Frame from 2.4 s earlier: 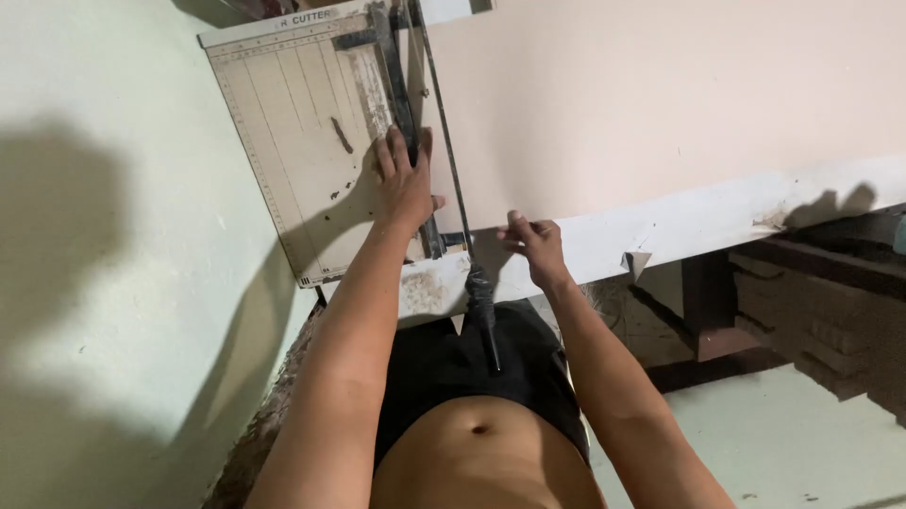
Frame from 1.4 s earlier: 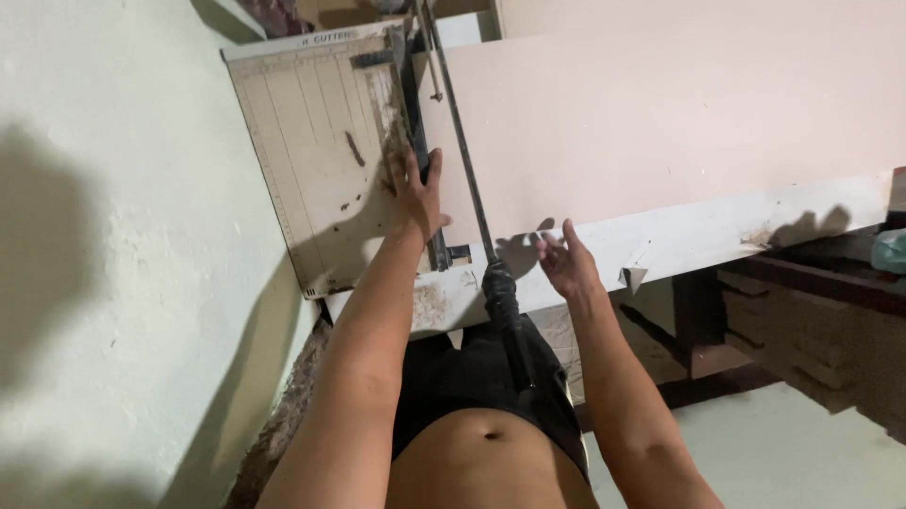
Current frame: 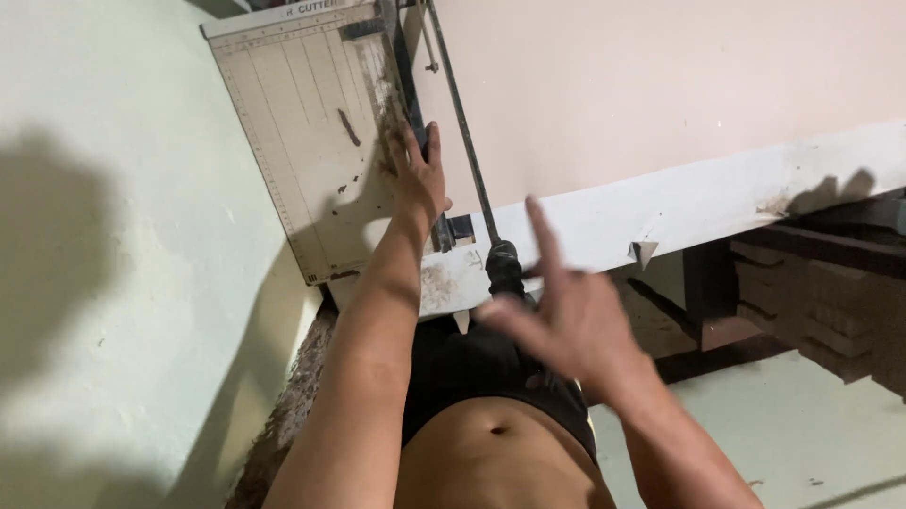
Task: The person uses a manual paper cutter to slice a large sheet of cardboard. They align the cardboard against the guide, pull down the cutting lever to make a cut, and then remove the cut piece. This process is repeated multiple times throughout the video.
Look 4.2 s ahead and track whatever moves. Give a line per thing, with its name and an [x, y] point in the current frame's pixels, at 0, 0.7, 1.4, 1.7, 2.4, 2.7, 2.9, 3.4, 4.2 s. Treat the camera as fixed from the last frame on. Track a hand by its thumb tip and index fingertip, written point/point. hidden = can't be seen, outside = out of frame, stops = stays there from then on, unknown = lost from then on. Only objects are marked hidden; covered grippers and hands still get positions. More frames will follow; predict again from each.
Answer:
large beige cardboard sheet: [672, 82] [672, 82] [672, 82] [682, 88] [660, 90] [660, 90] [660, 90] [660, 90] [661, 124]
cutter blade lever with black handle: [486, 212] [471, 186] [486, 209] [486, 209] [486, 209] [477, 201] [459, 170] [479, 199] [479, 199]
narrow cardboard strip: hidden hidden [436, 108] [372, 129] [328, 134] stops
narrow cardboard strip: hidden hidden hidden hidden hidden hidden [432, 108] [437, 129] hidden
left hand: [446, 204]/[432, 125] [442, 202]/[431, 125] [463, 187]/[467, 171] [437, 235]/[428, 238] [441, 192]/[428, 122] [438, 192]/[425, 121] [438, 197]/[425, 122] [470, 214]/[466, 222] [436, 174]/[425, 129]
right hand: [478, 309]/[533, 197] [487, 305]/[498, 248] [576, 198]/[592, 197] [597, 186]/[602, 201] [537, 206]/[533, 222] [461, 322]/[505, 241] [473, 288]/[487, 245] [550, 215]/[554, 212] [556, 234]/[559, 236]

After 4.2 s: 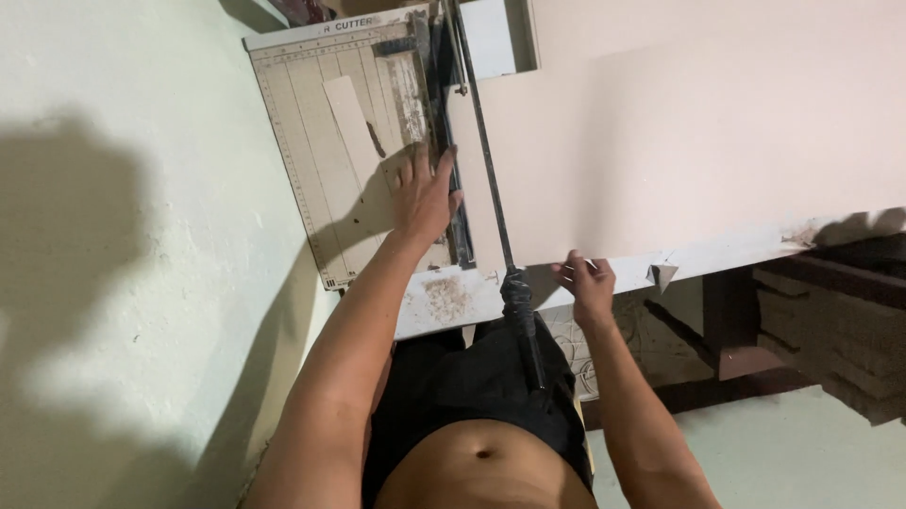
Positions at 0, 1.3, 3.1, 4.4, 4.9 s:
large beige cardboard sheet: [687, 148] [697, 111] stops
left hand: [460, 188]/[452, 143] [464, 156]/[451, 148] [454, 156]/[463, 150] [465, 210]/[457, 137] [465, 216]/[477, 167]
right hand: [575, 252]/[578, 255] [524, 308]/[538, 266] [526, 315]/[539, 269] [497, 306]/[532, 244] [512, 303]/[536, 260]

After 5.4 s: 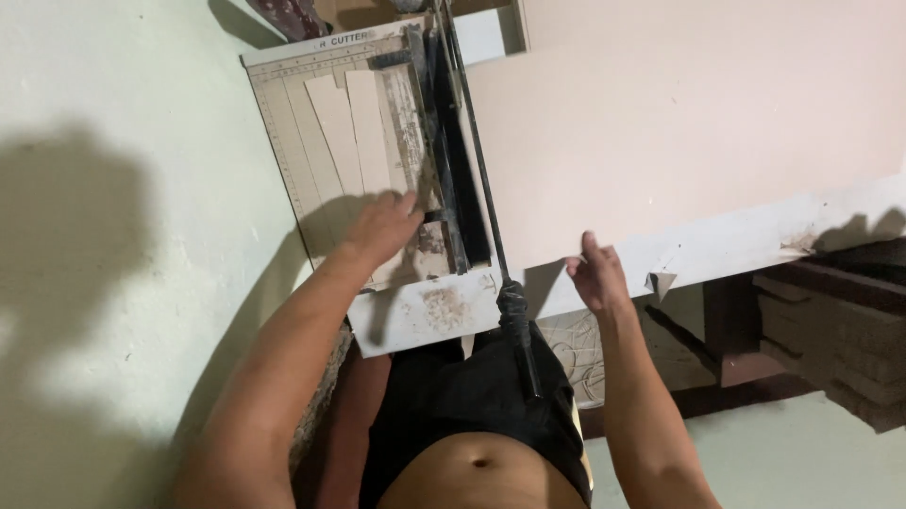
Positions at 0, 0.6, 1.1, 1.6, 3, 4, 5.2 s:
large beige cardboard sheet: [694, 134] [673, 124] [673, 124] [673, 124] [673, 124] [658, 144] [649, 121]
cutter blade lever with black handle: [491, 219] [491, 219] [482, 193] [496, 232] [488, 193] [496, 230] [500, 233]
narrow cardboard strip: hidden hidden [457, 132] [464, 143] [370, 147] hidden hidden
left hand: [417, 219]/[418, 209] [459, 219]/[453, 147] [460, 216]/[453, 143] [465, 171]/[452, 165] [462, 221]/[455, 149] [448, 216]/[452, 181] [470, 178]/[468, 175]
right hand: [582, 235]/[588, 250] [524, 237]/[528, 245] [488, 311]/[503, 276] [505, 319]/[529, 274] [491, 312]/[508, 274] [570, 236]/[571, 240] [506, 338]/[529, 281]

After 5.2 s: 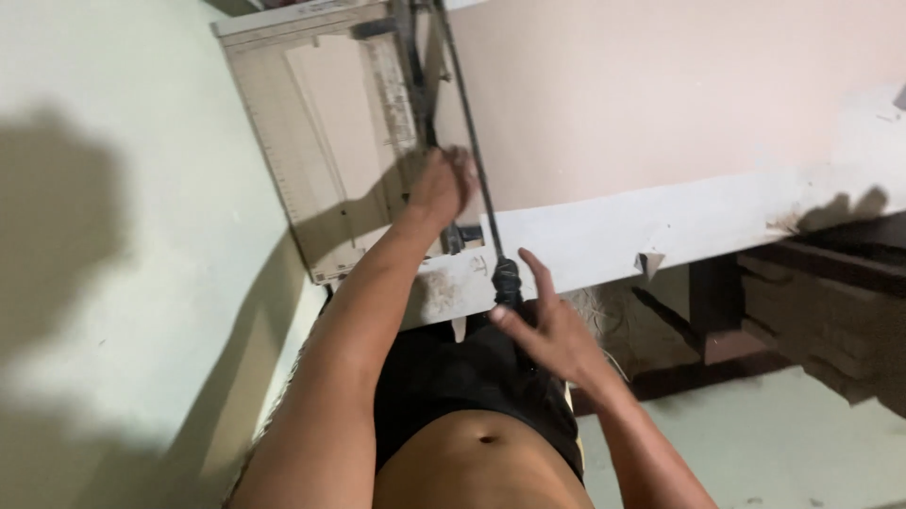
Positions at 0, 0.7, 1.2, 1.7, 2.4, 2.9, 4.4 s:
large beige cardboard sheet: [658, 96] [658, 96] [658, 96] [684, 84] [662, 141] [641, 108] [634, 128]
narrow cardboard strip: [453, 116] [351, 109] hidden hidden hidden hidden hidden
left hand: [458, 155]/[456, 151] [383, 149]/[313, 130] [366, 152]/[315, 136] [361, 167]/[310, 153] [432, 172]/[404, 125] [455, 190]/[440, 117] [404, 189]/[407, 160]
right hand: [497, 316]/[519, 258] [536, 224]/[536, 217] [468, 247]/[472, 218] [597, 176]/[588, 197] [566, 236]/[561, 248] [546, 205]/[540, 221] [561, 224]/[565, 227]

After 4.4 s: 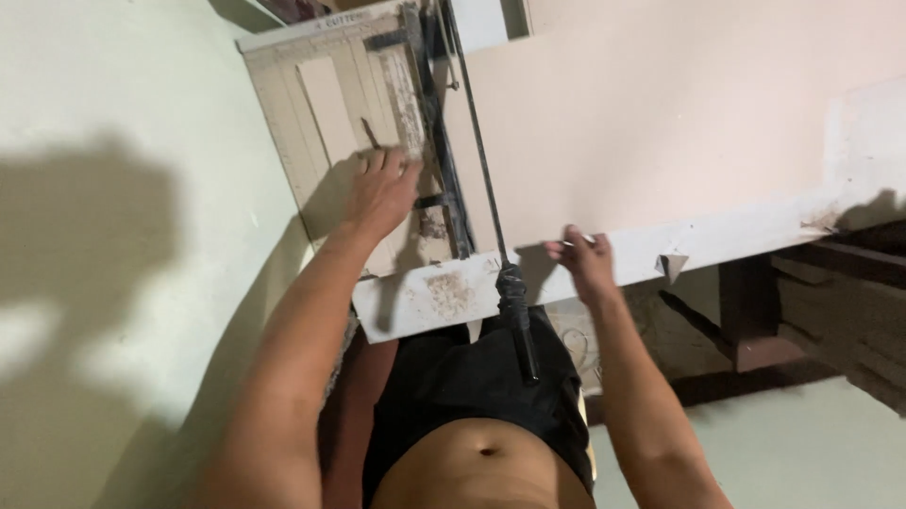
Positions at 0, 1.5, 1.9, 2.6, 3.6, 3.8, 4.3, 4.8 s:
large beige cardboard sheet: [644, 127] [644, 102] [653, 100] [766, 133] [657, 154] [630, 132] [610, 108] [610, 108]
cutter blade lever with black handle: [495, 212] [495, 212] [495, 212] [495, 212] [495, 212] [495, 212] [495, 212] [485, 184]
left hand: [415, 194]/[418, 166] [445, 236]/[439, 244] [388, 192]/[341, 170] [376, 205]/[325, 187] [405, 238]/[369, 199] [439, 214]/[416, 169] [464, 200]/[448, 129] [457, 194]/[449, 121]
right hand: [574, 226]/[579, 229] [594, 235]/[593, 229] [691, 188]/[683, 201] outside [590, 238]/[593, 243] [571, 223]/[575, 228] [552, 206]/[549, 221] [489, 286]/[506, 251]

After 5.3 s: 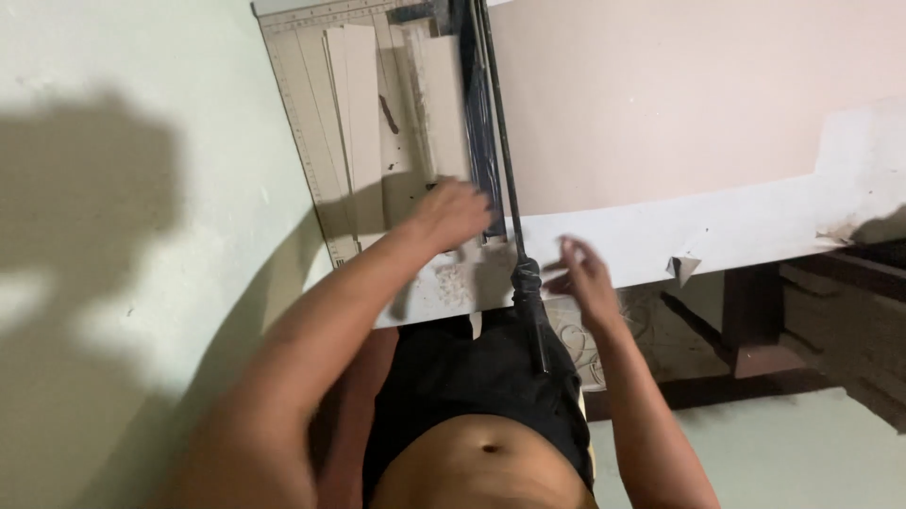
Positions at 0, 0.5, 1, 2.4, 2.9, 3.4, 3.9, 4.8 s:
large beige cardboard sheet: [654, 96] [632, 124] [639, 116] [649, 102] [637, 116] [639, 107] [639, 107] [621, 112]
cutter blade lever with black handle: [514, 205] [514, 205] [514, 205] [514, 205] [514, 205] [508, 185] [522, 202] [515, 211]
narrow cardboard strip: [446, 120] [355, 102] hidden hidden hidden hidden hidden hidden
left hand: [466, 215]/[459, 221] [430, 193]/[431, 155] [476, 188]/[474, 108] [394, 150]/[329, 124] [496, 176]/[468, 100] [486, 186]/[475, 106] [489, 203]/[492, 183] [495, 195]/[474, 110]
right hand: [569, 236]/[561, 237] [568, 225]/[571, 236] [550, 213]/[545, 231] [621, 199]/[618, 214] [582, 202]/[570, 211] [499, 291]/[535, 248] [538, 287]/[547, 257] [571, 202]/[561, 212]

